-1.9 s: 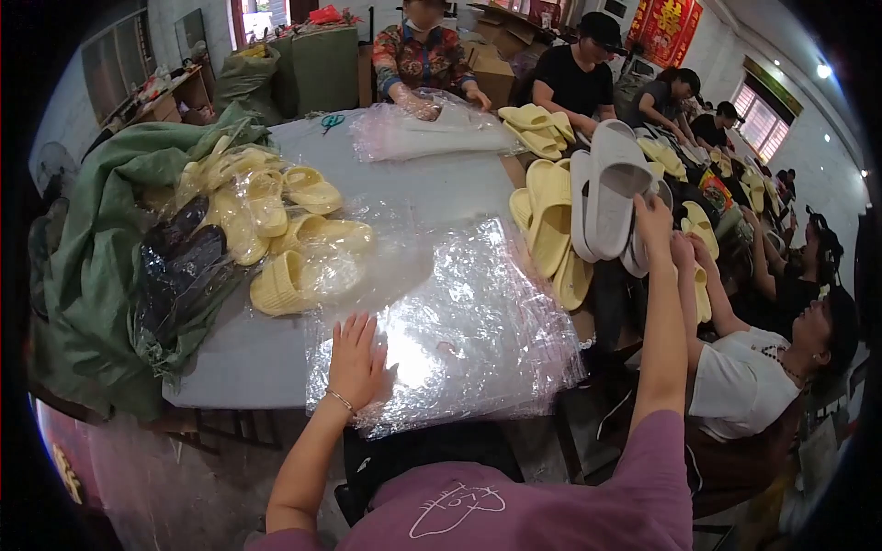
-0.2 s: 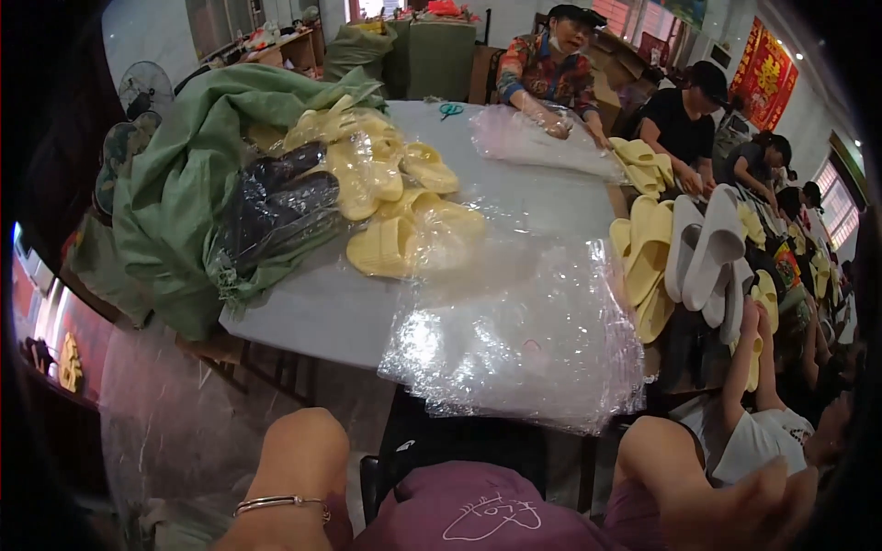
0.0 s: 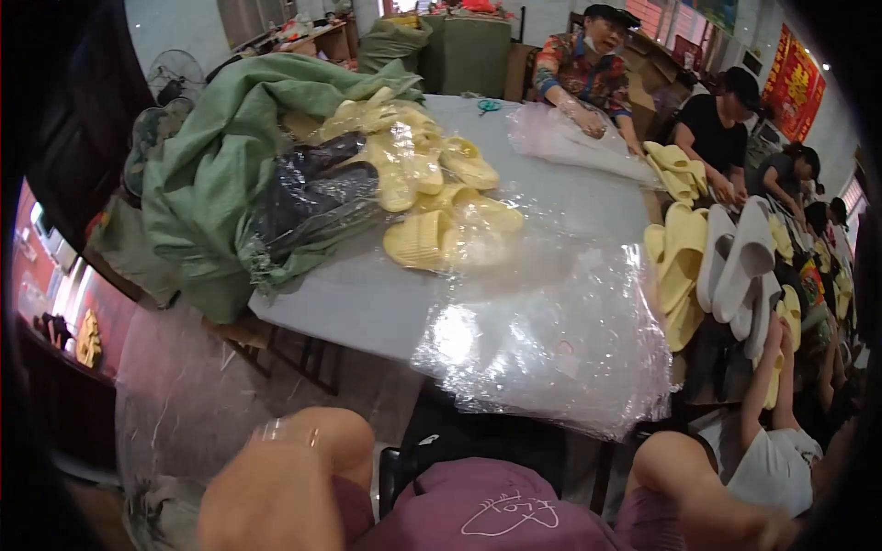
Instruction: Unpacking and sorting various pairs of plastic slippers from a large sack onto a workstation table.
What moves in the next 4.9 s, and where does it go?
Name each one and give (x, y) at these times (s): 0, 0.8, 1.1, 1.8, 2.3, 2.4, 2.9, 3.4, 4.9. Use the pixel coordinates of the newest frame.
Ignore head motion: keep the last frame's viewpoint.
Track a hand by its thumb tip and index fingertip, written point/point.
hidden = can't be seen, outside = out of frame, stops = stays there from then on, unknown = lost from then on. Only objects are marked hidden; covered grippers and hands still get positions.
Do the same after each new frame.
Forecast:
pair of yellow slippers: (449, 230) (471, 176) (539, 115) (534, 305) (534, 305) (534, 305) (534, 305) (534, 305) (531, 317)
clear plastic bag: (471, 234) (485, 183) (552, 126) (540, 309) (533, 309) (539, 308) (535, 306) (537, 308) (531, 328)
left hand: outside (417, 170)/(428, 167) (461, 98)/(480, 93) (454, 323)/(455, 319) (446, 307)/(447, 316) (447, 306)/(446, 315) (447, 292)/(442, 300) (453, 283)/(446, 295) (505, 362)/(508, 333)

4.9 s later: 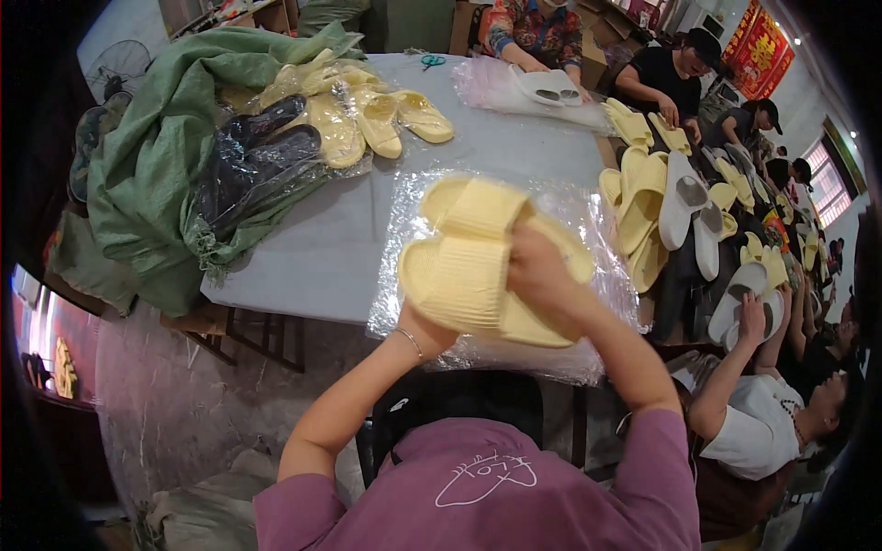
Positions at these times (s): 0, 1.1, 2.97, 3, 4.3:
pair of yellow slippers: (489, 262) (535, 270) (590, 307) (590, 307) (497, 267)
clear plastic bag: (489, 275) (480, 268) (456, 261) (458, 256) (443, 270)
stack of clear plastic bags: (507, 287) (507, 287) (483, 267) (483, 265) (450, 274)
left hand: (466, 313)/(466, 283) (404, 173)/(406, 181) (398, 245)/(396, 251) (397, 246)/(395, 253) (382, 239)/(377, 216)
right hand: (506, 262)/(499, 236) (540, 271)/(545, 256) (593, 318)/(598, 307) (592, 318)/(596, 307) (493, 258)/(502, 255)

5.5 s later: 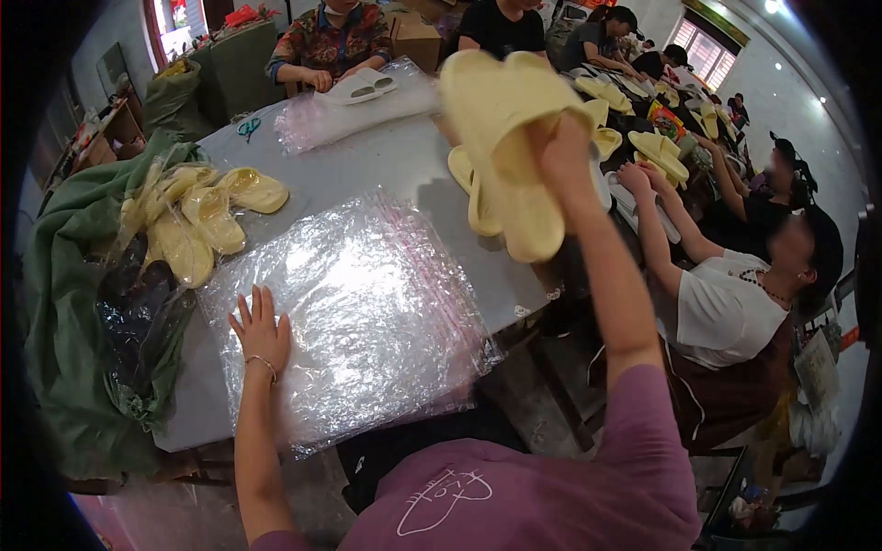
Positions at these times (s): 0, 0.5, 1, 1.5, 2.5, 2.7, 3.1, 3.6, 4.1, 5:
pair of yellow slippers: (517, 145) (574, 136) (567, 137) stops
pair of black slippers: (138, 310) (138, 310) (138, 310) (138, 310) (115, 304) (166, 306) (275, 340) (275, 340) (266, 353) (491, 256)
clear plastic bag: (141, 315) (141, 315) (141, 315) (141, 315) (118, 293) (175, 299) (306, 336) (307, 329) (317, 325) (339, 317)
right hand: (537, 133)/(543, 128) (563, 127)/(574, 132) (530, 151)/(550, 125) (320, 321)/(314, 281) (327, 321)/(320, 284) (333, 300)/(330, 270) (421, 238)/(420, 236) (375, 278)/(380, 262) (333, 324)/(308, 295) (553, 261)/(553, 229)

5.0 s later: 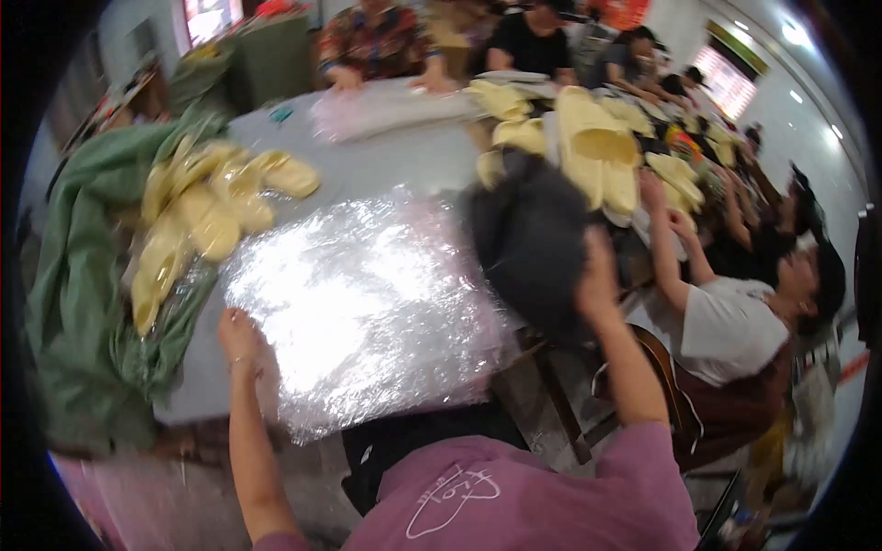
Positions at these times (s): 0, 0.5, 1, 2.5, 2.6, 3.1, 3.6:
pair of black slippers: (535, 248) (293, 339) (404, 267) (417, 295) (411, 295) (431, 257) (587, 155)
left hand: (237, 313)/(242, 318) (316, 367)/(303, 336) (292, 308)/(277, 277) (275, 373)/(261, 347) (288, 347)/(275, 315) unknown
right hand: (582, 263)/(586, 233) (317, 299)/(322, 280) (412, 248)/(427, 227) (423, 284)/(432, 271) (417, 282)/(426, 272) (436, 246)/(451, 239) (597, 136)/(611, 137)

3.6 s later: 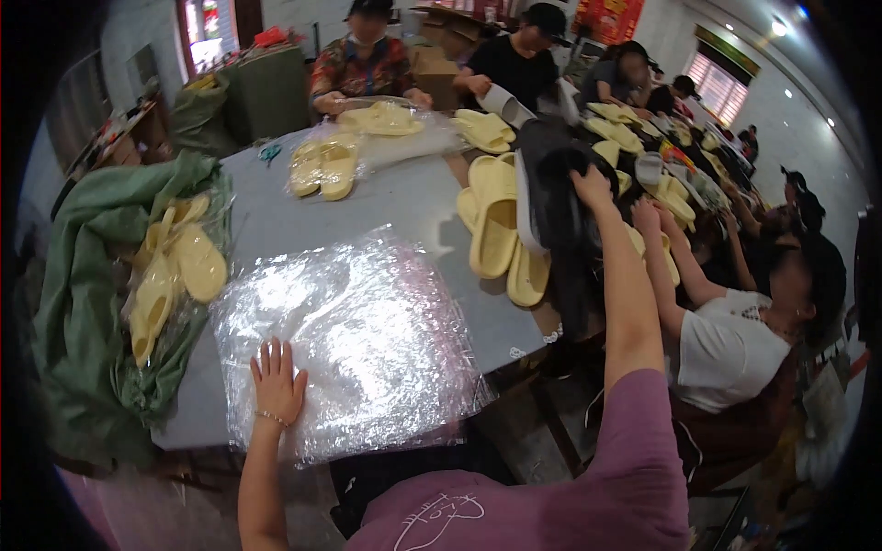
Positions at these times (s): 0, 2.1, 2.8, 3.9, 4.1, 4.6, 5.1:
pair of yellow slippers: (153, 303) (325, 312) (366, 357) (351, 356) (348, 354) (564, 285) (366, 348)
clear plastic bag: (157, 307) (324, 327) (369, 361) (362, 355) (357, 353) (357, 342) (340, 351)
left hand: (302, 375)/(282, 346) (220, 398)/(227, 369) (264, 374)/(269, 386) (260, 369)/(268, 376) (249, 360)/(258, 368) (239, 338)/(243, 345) (249, 355)/(248, 361)
right hand: (572, 165)/(588, 164) (376, 315)/(358, 297) (442, 341)/(454, 345) (386, 353)/(372, 326) (353, 360)/(347, 346) (538, 318)/(552, 282) (359, 345)/(364, 337)

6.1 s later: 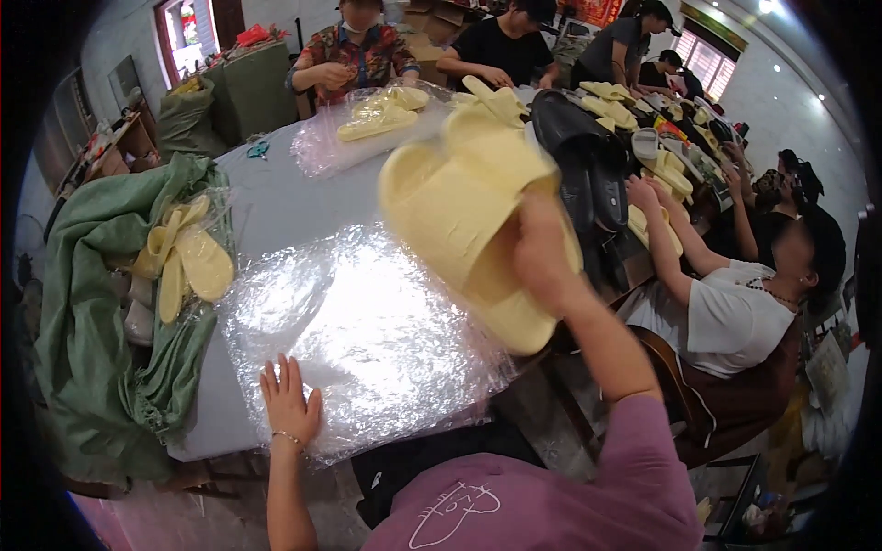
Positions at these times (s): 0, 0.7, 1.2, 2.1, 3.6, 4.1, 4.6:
pair of yellow slippers: (480, 220) (596, 133) (599, 151) (451, 147) (430, 204) stops
pair of yellow slippers: (194, 269) (194, 269) (194, 269) (194, 269) (145, 261) (339, 343) (339, 343)
clear plastic bag: (197, 262) (197, 262) (197, 262) (197, 262) (150, 245) (359, 342) (353, 342)
right hand: (515, 219)/(512, 203) (589, 119)/(608, 126) (598, 130)/(610, 133) (439, 144)/(439, 140) (404, 375)/(386, 350) (482, 303)/(477, 298) (420, 289)/(410, 296)

